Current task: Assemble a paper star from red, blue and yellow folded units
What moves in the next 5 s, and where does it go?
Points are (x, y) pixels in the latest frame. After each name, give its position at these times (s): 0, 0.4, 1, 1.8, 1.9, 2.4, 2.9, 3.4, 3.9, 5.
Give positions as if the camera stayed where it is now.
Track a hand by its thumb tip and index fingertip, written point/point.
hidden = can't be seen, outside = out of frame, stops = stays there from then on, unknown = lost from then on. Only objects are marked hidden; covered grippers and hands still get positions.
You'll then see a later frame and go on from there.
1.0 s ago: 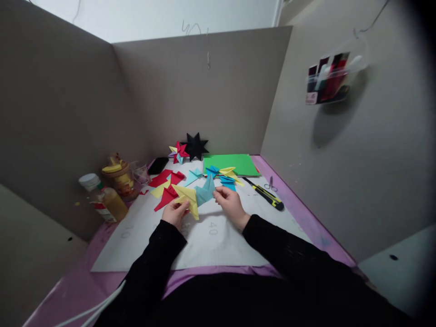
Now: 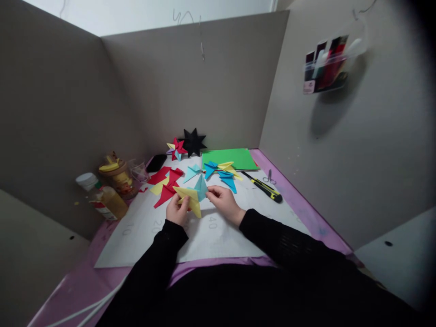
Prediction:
yellow folded paper unit: (190, 197) (189, 200) (184, 203) (192, 199) (192, 201) (192, 203) (196, 205) (195, 209) (194, 208) (198, 208)
light blue folded paper unit: (201, 187) (202, 189) (198, 197) (201, 188) (201, 188) (200, 189) (204, 189) (199, 191) (197, 192) (202, 191)
left hand: (190, 196)/(188, 196) (189, 201)/(188, 198) (187, 202)/(186, 200) (194, 198)/(192, 196) (195, 198)/(193, 196) (198, 200)/(195, 199) (195, 200)/(187, 192) (198, 201)/(195, 199) (195, 199)/(193, 199) (189, 198)/(188, 196)
right hand: (207, 193)/(205, 196) (210, 192)/(208, 195) (212, 198)/(204, 195) (205, 194)/(209, 202) (205, 193)/(208, 202) (203, 197)/(209, 204) (202, 201)/(205, 202) (200, 204)/(205, 207) (200, 207)/(204, 209) (204, 201)/(210, 204)

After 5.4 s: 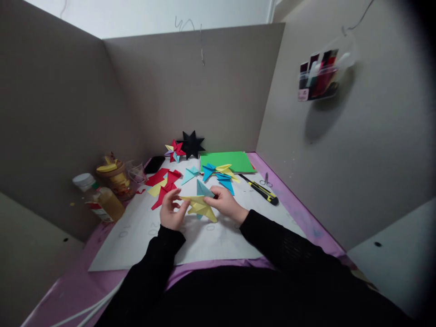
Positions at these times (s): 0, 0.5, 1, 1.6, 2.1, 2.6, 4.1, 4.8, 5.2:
left hand: (189, 201)/(181, 190) (196, 205)/(194, 203) (192, 201)/(188, 196) (190, 202)/(190, 199) (189, 203)/(190, 201) (189, 203)/(191, 201) (194, 205)/(195, 203) (190, 202)/(185, 202) (185, 199)/(180, 200)

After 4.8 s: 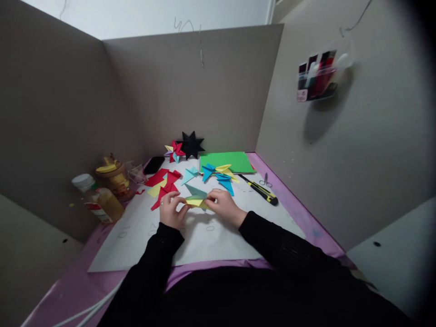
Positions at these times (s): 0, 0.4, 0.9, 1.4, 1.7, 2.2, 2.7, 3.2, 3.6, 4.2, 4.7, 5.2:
light blue folded paper unit: (198, 193) (197, 194) (199, 192) (198, 194) (197, 195) (194, 196) (194, 197) (193, 197) (194, 200) (199, 198) (206, 183) (199, 192)
left hand: (190, 203)/(185, 203) (184, 200)/(179, 200) (189, 206)/(187, 200) (192, 207)/(192, 201) (188, 204)/(192, 200) (186, 203)/(188, 200) (187, 204)/(189, 202) (187, 201)/(188, 201) (191, 203)/(191, 207) (191, 204)/(191, 206) (187, 200)/(186, 194) (195, 202)/(193, 202)

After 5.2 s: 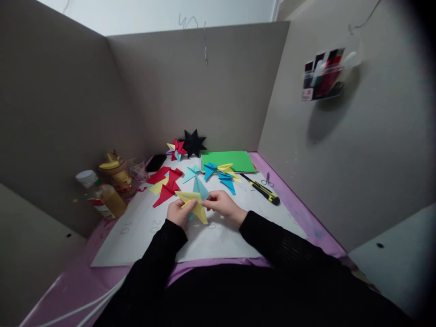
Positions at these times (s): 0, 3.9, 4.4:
yellow folded paper unit: (195, 204) (197, 203) (203, 192)
light blue folded paper unit: (200, 190) (204, 189) (211, 179)
right hand: (201, 203)/(206, 206) (205, 202)/(209, 205) (211, 192)/(214, 195)

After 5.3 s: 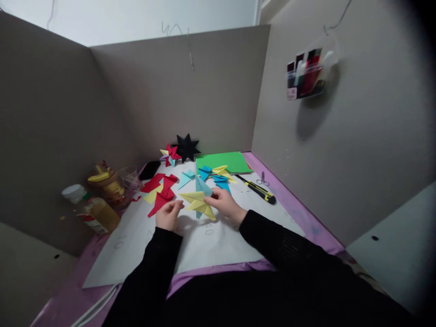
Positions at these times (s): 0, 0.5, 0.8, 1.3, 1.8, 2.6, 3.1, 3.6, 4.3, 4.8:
yellow folded paper unit: (198, 203) (202, 197) (195, 206) (200, 198) (194, 205) (239, 159) (233, 166) (236, 165) (211, 182) (210, 182)
light blue folded paper unit: (203, 187) (207, 181) (197, 199) (205, 181) (209, 194) (257, 162) (249, 165) (252, 165) (223, 180) (225, 181)
light blue folded paper unit: (187, 178) (187, 178) (187, 178) (187, 178) (187, 178) (187, 178) hidden hidden (197, 191) (199, 192)
left hand: (180, 201)/(180, 202) (181, 202)/(182, 208) (194, 208)/(189, 202) (179, 200)/(177, 199) (195, 208)/(193, 207) (183, 177)/(181, 175) unknown
right hand: (205, 199)/(208, 200) (208, 194)/(211, 196) (205, 204)/(206, 206) (205, 194)/(212, 197) (200, 206)/(201, 203) (242, 165)/(245, 167) (239, 169)/(243, 172) (242, 168)/(245, 171) (216, 187)/(218, 187) (217, 187)/(217, 184)

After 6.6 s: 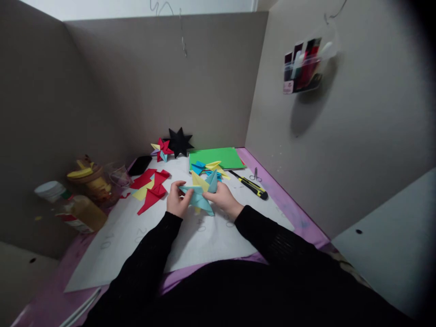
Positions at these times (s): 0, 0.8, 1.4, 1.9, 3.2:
left hand: (192, 190)/(185, 183) (186, 189)/(183, 189) (185, 188)/(182, 189) (192, 191)/(186, 183) (197, 191)/(195, 191)

